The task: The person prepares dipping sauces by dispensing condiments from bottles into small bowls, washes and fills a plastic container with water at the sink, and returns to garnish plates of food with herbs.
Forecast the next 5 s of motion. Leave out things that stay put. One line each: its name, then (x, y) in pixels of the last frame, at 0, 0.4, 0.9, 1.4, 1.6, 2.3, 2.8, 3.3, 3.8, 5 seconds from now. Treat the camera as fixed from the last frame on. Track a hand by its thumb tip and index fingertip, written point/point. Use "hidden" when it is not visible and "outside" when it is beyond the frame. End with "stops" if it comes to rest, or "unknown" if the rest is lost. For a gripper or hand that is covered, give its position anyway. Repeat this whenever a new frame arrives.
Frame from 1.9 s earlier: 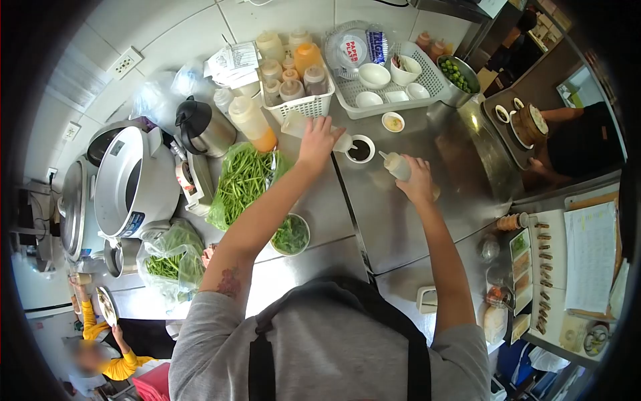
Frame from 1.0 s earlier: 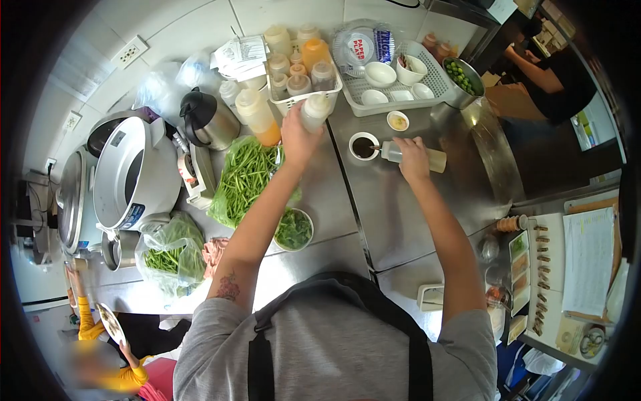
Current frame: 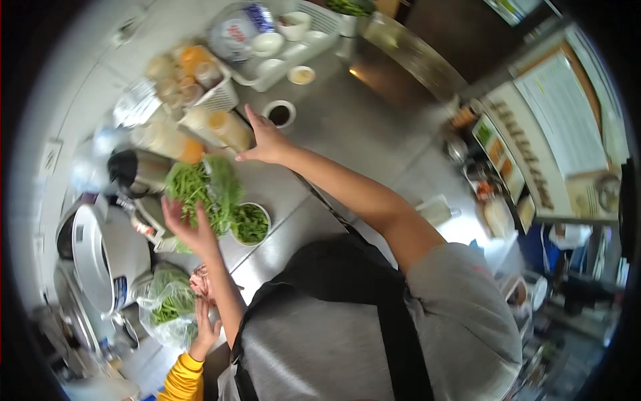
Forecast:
white rectangular plastic container: (434, 212) (434, 212) (400, 201) (271, 389) outside outside outside outside outside outside
metal tongs: (442, 218) (442, 218) (401, 208) outside outside outside outside outside outside outside
left hand: (199, 203)/(166, 198) (196, 211)/(162, 204) (293, 267)/(263, 244) (289, 376)/(260, 377) (282, 392)/(263, 394) outside outside outside outside outside
right hand: (237, 156)/(246, 111) (469, 214)/(476, 207) (414, 195)/(412, 194) (263, 337)/(258, 327) (264, 383)/(256, 377) (203, 271)/(204, 242) (158, 358)/(152, 350) outside (242, 385)/(239, 381) outside

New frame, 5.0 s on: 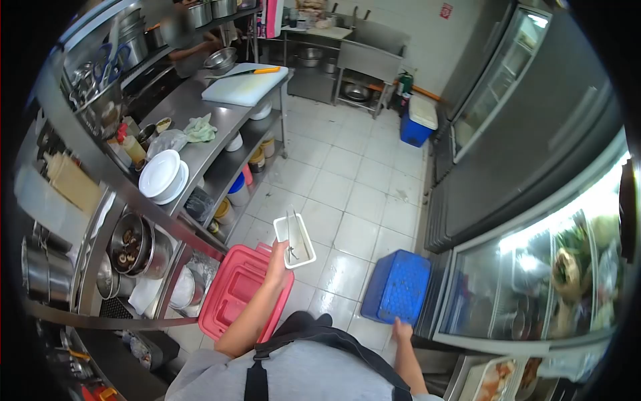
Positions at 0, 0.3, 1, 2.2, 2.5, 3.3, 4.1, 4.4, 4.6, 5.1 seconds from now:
white rectangular plastic container: (294, 241) (301, 190) (349, 95) (349, 33) (348, 30) (358, 31) (363, 27) (363, 30) (356, 30) (348, 28)
metal tongs: (293, 234) (304, 178) (352, 87) (349, 28) (348, 25) (359, 19) (368, 34) (361, 41) (361, 44) (361, 32)
left hand: (283, 242)/(291, 238) (298, 186)/(296, 185) (349, 86)/(343, 88) (348, 28)/(346, 27) (345, 25)/(344, 25) (356, 26)/(357, 26) (362, 25)/(366, 25) (361, 25)/(364, 26) (355, 25)/(357, 25) (347, 23)/(347, 24)
right hand: (395, 319)/(396, 328) (380, 215)/(378, 219) (401, 167)/(400, 172) (358, 37)/(361, 35) (355, 23)/(360, 25) (358, 14)/(360, 17) (367, 33)/(365, 33) (362, 38)/(361, 39) (362, 39)/(360, 41) (361, 28)/(359, 30)

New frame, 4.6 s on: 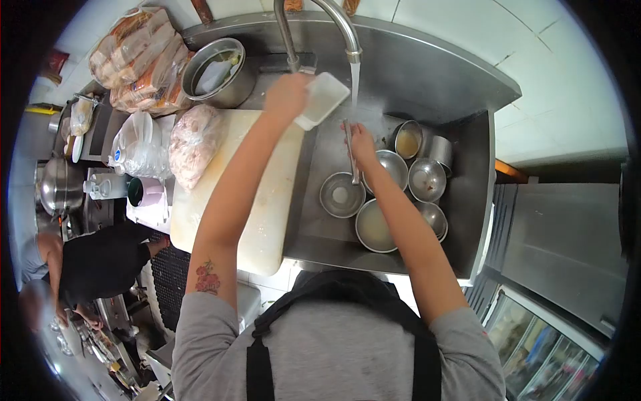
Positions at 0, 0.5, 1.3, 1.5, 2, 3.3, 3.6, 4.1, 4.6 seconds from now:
white rectangular plastic container: (322, 100) (283, 89) (270, 87) stops
metal tongs: (352, 152) (345, 132) (358, 139) (349, 136) (337, 144) (356, 136) (379, 121) (369, 143) (362, 172)
gray-green scouring sponge: (212, 76) (212, 76) (212, 76) (212, 76) (212, 76) (336, 110) (383, 132) (380, 142) (383, 149)
left hand: (308, 92)/(315, 79) (268, 93)/(270, 79) (348, 110)/(327, 90) (317, 97)/(296, 82) (347, 110)/(354, 120) (360, 107)/(367, 113) (377, 104)/(387, 113) (361, 150)/(351, 139) (352, 186)/(356, 187)
right hand: (351, 124)/(345, 127) (340, 100)/(333, 108) (362, 96)/(351, 95) (355, 97)/(347, 99) (328, 107)/(328, 91) (323, 117)/(334, 88) (365, 142)/(377, 120) (373, 125)/(362, 128) (383, 126)/(381, 129)

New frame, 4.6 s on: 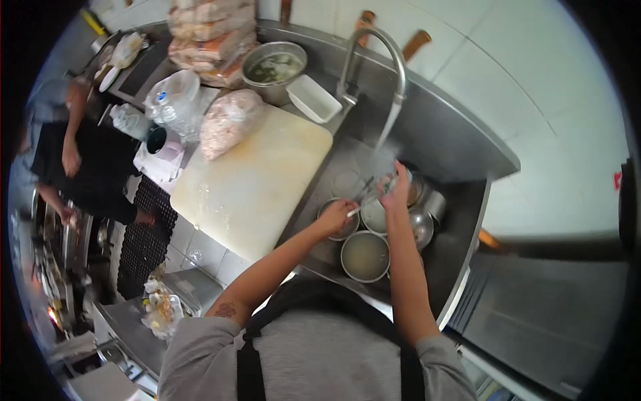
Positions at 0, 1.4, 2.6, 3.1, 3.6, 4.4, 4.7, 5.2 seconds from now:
white rectangular plastic container: (314, 99) (314, 99) (314, 99) (314, 99) (314, 99) (359, 186) (366, 181) (366, 172)
metal tongs: (368, 196) (369, 194) (360, 176) (368, 165) (356, 177) (337, 196) (345, 206) (342, 190)
gray-green scouring sponge: (391, 183) (390, 183) (404, 164) (402, 187) (341, 118) (370, 161) (379, 176) (366, 189)
left hand: (356, 206)/(358, 208) (356, 203)/(351, 215) (326, 193)/(324, 204) (361, 161)/(356, 164) (370, 160)/(368, 153) (350, 172)/(347, 170) (358, 165)/(367, 171) (363, 154)/(364, 157)
right hand: (397, 163)/(394, 166) (412, 162)/(398, 177) (413, 142)/(413, 151) (414, 172)/(408, 173) (328, 120)/(330, 100) (370, 172)/(363, 182) (380, 180)/(382, 164) (360, 193)/(357, 180)

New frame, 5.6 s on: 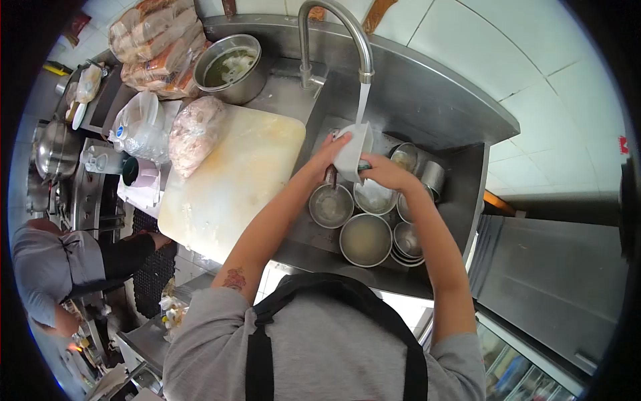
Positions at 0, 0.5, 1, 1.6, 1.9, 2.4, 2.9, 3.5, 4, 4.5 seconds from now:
white rectangular plastic container: (352, 151) (350, 159) (345, 148) (341, 164) (352, 177) (343, 149) (355, 135) (344, 123) (340, 130) (397, 152)
metal tongs: (332, 172) (331, 170) (331, 169) (338, 183) (336, 179) (333, 173) (331, 169) (328, 164) (329, 168) (356, 137)
gray-green scouring sponge: (364, 165) (268, 65) (269, 57) (275, 90) (290, 76) (227, 67) stops
left hand: (349, 133)/(349, 134) (361, 156)/(353, 132) (344, 134)/(342, 133) (333, 142)/(350, 148) (341, 146)/(343, 151) (332, 138)/(334, 143) (348, 127)/(349, 125) (325, 131)/(332, 132) (326, 127)/(349, 135) (363, 141)/(356, 134)
right hand: (359, 178)/(351, 165) (259, 70)/(264, 46) (348, 100)/(344, 98) (280, 104)/(282, 82) (277, 92)/(290, 73) (337, 100)/(330, 99) (360, 110)/(350, 111) (328, 105)/(344, 114) (343, 161)/(348, 148) (421, 154)/(413, 152)

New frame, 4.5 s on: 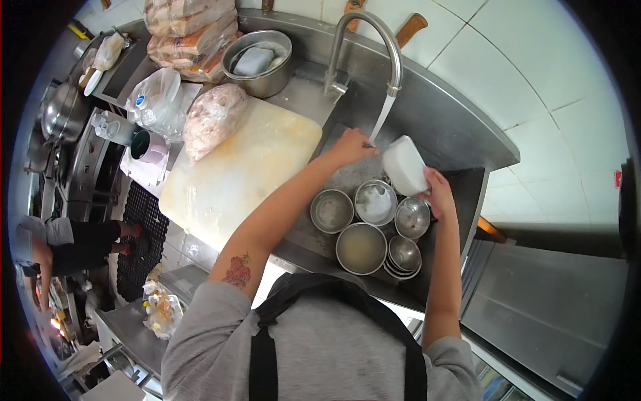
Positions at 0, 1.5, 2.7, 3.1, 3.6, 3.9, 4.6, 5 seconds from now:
white rectangular plastic container: (406, 165) (369, 141) (390, 197) (363, 167) (364, 153) (372, 156) (377, 153) (374, 151)
metal tongs: (369, 146) (342, 148) (366, 132) (349, 132) (322, 188) (329, 180) (334, 185) (340, 174)
left hand: (375, 152)/(368, 144) (369, 129)/(361, 108) (380, 125)/(373, 116) (321, 125)/(301, 123) (326, 173)/(326, 156) (348, 172)/(332, 141) (367, 171)/(360, 141) (350, 148)/(336, 128)
right hand: (427, 170)/(420, 168) (353, 167)/(361, 156) (397, 201)/(400, 185) (359, 193)/(367, 184) (358, 180)/(366, 174) (371, 181)/(377, 174) (386, 174)/(390, 157) (383, 168)/(390, 136)

